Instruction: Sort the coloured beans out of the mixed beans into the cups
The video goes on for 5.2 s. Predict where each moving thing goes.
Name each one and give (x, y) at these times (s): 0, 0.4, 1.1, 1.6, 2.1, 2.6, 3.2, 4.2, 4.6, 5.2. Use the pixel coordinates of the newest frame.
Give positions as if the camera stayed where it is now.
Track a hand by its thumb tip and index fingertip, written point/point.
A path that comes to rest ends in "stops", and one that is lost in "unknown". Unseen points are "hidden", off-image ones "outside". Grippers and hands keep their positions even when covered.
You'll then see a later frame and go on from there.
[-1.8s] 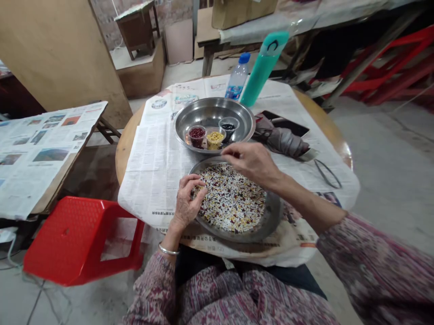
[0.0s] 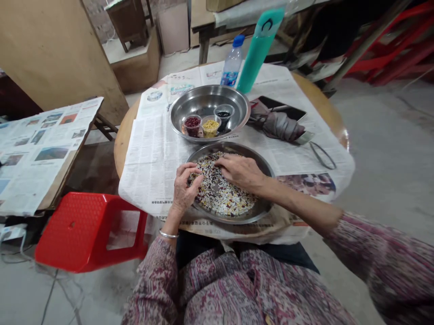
mixed beans and white grains: (224, 186) (228, 181) (224, 185) (230, 179) (224, 187) (225, 182) (226, 186) (227, 177) (227, 177) (224, 179)
left hand: (202, 175)/(202, 174) (200, 174)/(200, 173) (201, 174)/(201, 173) (199, 174)/(200, 173) (200, 174)/(201, 174) (200, 173)/(201, 174) (200, 173)/(201, 172) (222, 208)/(221, 184) (231, 176)/(236, 176) (237, 179)/(243, 178)
right hand: (222, 166)/(215, 166) (209, 191)/(207, 192) (228, 167)/(223, 166) (205, 196)/(197, 198) (225, 163)/(220, 159) (232, 199)/(223, 202) (208, 177)/(206, 167) (249, 183)/(236, 182) (257, 185)/(251, 184) (258, 182)/(251, 180)

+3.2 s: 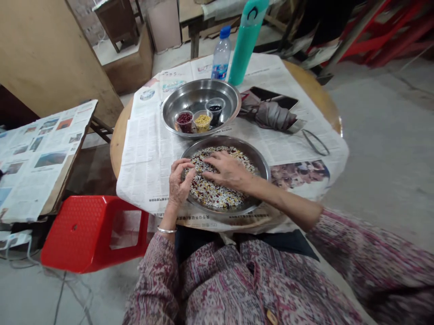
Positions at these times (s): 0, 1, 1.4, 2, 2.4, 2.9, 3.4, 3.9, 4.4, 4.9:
mixed beans and white grains: (220, 181) (219, 171) (220, 172) (217, 174) (221, 171) (220, 175) (219, 171) (220, 176) (218, 174) (220, 178)
left hand: (193, 169)/(194, 169) (218, 202)/(215, 178) (225, 170)/(231, 170) (232, 173)/(238, 171) (230, 203)/(237, 200) (217, 168)/(216, 159) (231, 182)/(239, 183) (208, 161)/(213, 159) (231, 175)/(237, 178) (234, 169)/(224, 147)
right hand: (203, 172)/(201, 163) (242, 176)/(230, 175) (249, 177)/(243, 177) (251, 174)/(244, 173) (252, 175)/(243, 172) (253, 173)/(243, 170) (255, 172)/(246, 165) (255, 171)/(247, 163) (254, 172)/(246, 164) (259, 170)/(248, 163)

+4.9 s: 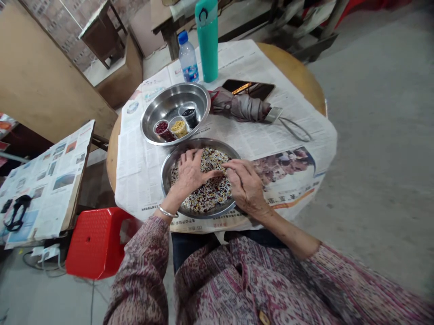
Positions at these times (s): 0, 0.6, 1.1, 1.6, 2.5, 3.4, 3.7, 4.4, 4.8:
left hand: (216, 171)/(203, 151) (189, 184)/(197, 183) (208, 177)/(216, 176) (209, 202)/(212, 205) (205, 187)/(212, 190) (218, 168)/(223, 167) (199, 182)/(195, 171) (205, 173)/(201, 157) (219, 183)/(224, 183)

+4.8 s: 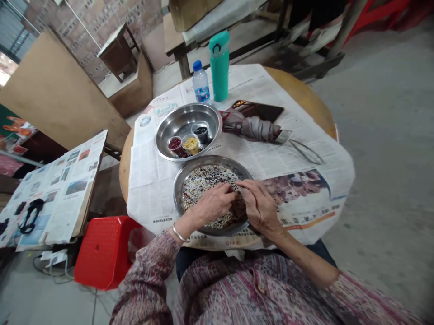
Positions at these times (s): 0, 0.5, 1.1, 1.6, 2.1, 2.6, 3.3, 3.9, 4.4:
left hand: (231, 200)/(236, 199) (222, 217)/(228, 215) (239, 220)/(241, 194) (224, 209)/(213, 179) (231, 199)/(228, 175) (238, 217)/(236, 187) (235, 215)/(236, 192) (223, 209)/(222, 203) (212, 185)/(208, 178)

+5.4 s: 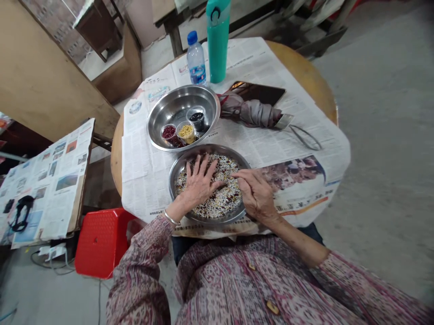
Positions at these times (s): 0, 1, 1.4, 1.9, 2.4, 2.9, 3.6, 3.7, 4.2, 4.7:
left hand: (223, 182)/(217, 161) (231, 207)/(227, 176) (223, 188)/(216, 163) (212, 198)/(205, 177) (214, 198)/(204, 178) (215, 198)/(204, 179) (214, 197)/(203, 179) (215, 197)/(203, 179) (212, 196)/(203, 179) (183, 188)/(185, 174)
right hand: (240, 180)/(229, 177) (239, 181)/(229, 177) (239, 180)/(229, 177) (233, 182)/(227, 178) (195, 116)/(194, 120) (193, 117)/(194, 120) (196, 118)/(194, 121) (196, 119)/(195, 121) (194, 116)/(194, 120) (199, 206)/(203, 207)

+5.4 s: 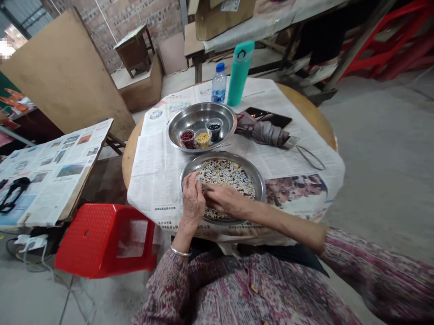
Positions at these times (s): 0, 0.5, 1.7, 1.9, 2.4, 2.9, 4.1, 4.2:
right hand: (207, 200)/(206, 202) (222, 170)/(216, 170) (212, 186)/(210, 186) (214, 210)/(209, 211) (208, 178)/(206, 173) (223, 183)/(219, 185) (197, 185)/(195, 178) (198, 200)/(194, 195)

